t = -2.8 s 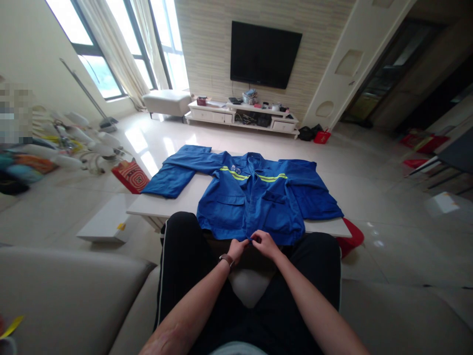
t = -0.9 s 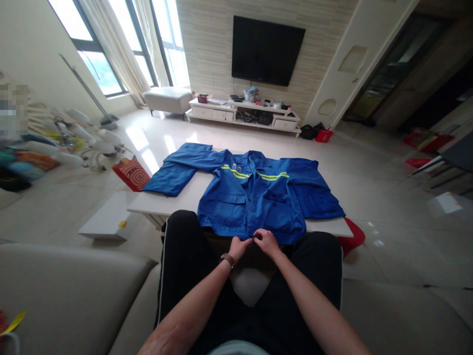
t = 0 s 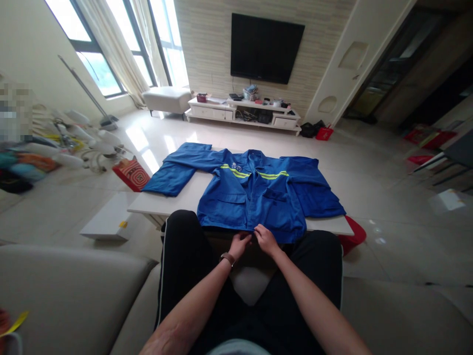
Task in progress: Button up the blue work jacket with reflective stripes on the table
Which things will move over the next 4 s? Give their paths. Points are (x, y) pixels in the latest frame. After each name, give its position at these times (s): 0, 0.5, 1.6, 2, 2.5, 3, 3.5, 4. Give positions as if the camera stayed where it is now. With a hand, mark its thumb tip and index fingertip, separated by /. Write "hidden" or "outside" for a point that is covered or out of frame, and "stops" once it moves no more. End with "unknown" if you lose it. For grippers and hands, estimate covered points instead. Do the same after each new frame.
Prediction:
left hand: (253, 234)/(251, 235) (253, 234)/(251, 236) (254, 232)/(254, 235) (254, 234)/(254, 238) (260, 251)/(261, 258) (250, 204)/(249, 201) (249, 202)/(248, 201) (255, 201)/(255, 199)
right hand: (255, 231)/(254, 236) (254, 232)/(255, 236) (255, 227)/(256, 235) (253, 227)/(254, 231) (261, 209)/(254, 207) (267, 208)/(261, 208) (267, 209)/(263, 211) (261, 206)/(259, 206)

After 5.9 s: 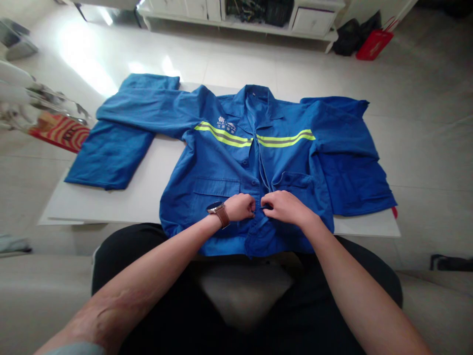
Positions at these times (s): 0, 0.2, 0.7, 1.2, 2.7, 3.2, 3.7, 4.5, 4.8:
right hand: (266, 209)/(262, 209) (264, 209)/(260, 209) (259, 209)/(258, 207) (258, 211)/(256, 210) (260, 213)/(258, 214) (258, 213)/(257, 215) (257, 215)/(256, 218) (263, 214)/(257, 215) (262, 213)/(257, 215)

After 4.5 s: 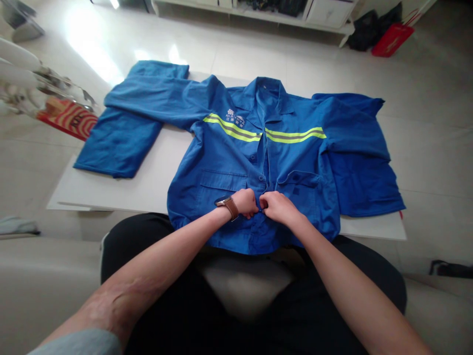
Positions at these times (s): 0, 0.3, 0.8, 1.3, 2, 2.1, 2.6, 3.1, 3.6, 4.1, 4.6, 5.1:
left hand: (256, 211)/(254, 214) (255, 209)/(251, 209) (256, 211)/(252, 208) (258, 211)/(257, 207) (256, 189)/(260, 180) (257, 187)/(260, 179) (256, 186)/(262, 181) (254, 187)/(261, 182) (246, 237)/(257, 216) (239, 224)/(242, 226) (251, 204)/(252, 205) (254, 194)/(256, 193)
right hand: (268, 210)/(263, 211) (267, 209)/(262, 211) (263, 206)/(263, 208) (261, 203)/(263, 203) (277, 188)/(272, 180) (279, 188)/(272, 179) (272, 182)/(267, 178) (266, 184)/(261, 181) (266, 185)/(260, 181) (267, 187)/(262, 183) (265, 197)/(260, 194) (267, 196)/(261, 193)

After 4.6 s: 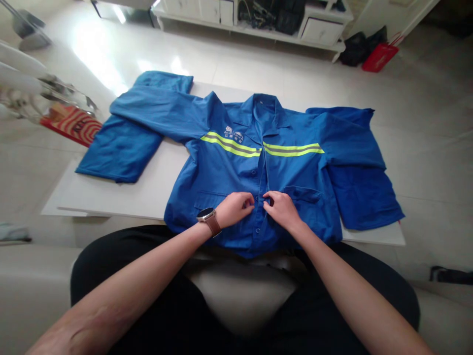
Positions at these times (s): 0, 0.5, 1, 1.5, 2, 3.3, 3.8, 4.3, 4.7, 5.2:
left hand: (253, 210)/(254, 211) (256, 200)/(257, 199) (254, 200)/(259, 201) stops

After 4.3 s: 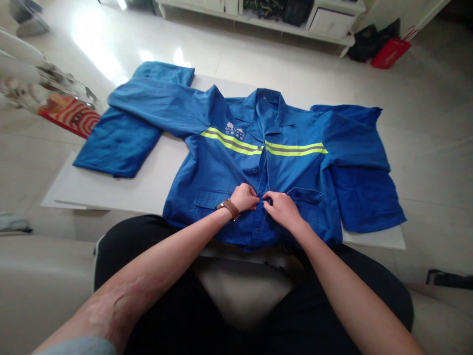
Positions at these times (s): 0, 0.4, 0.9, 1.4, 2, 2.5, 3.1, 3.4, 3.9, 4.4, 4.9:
left hand: (257, 202)/(257, 200) (257, 202)/(257, 200) (257, 199)/(257, 203) (258, 200)/(257, 203) (257, 201)/(257, 203) (257, 201)/(257, 203) (257, 199)/(257, 204) (257, 207)/(256, 211) (250, 195)/(251, 191) (249, 196)/(244, 201) (246, 190)/(248, 184)
right hand: (265, 202)/(261, 200) (262, 200)/(261, 198) (264, 201)/(262, 200) (267, 203)/(262, 202) (267, 205)/(260, 199) (267, 204)/(260, 196) (269, 205)/(261, 202) (267, 211)/(259, 209) (271, 200)/(268, 201) (272, 206)/(267, 206) (274, 196)/(266, 186)

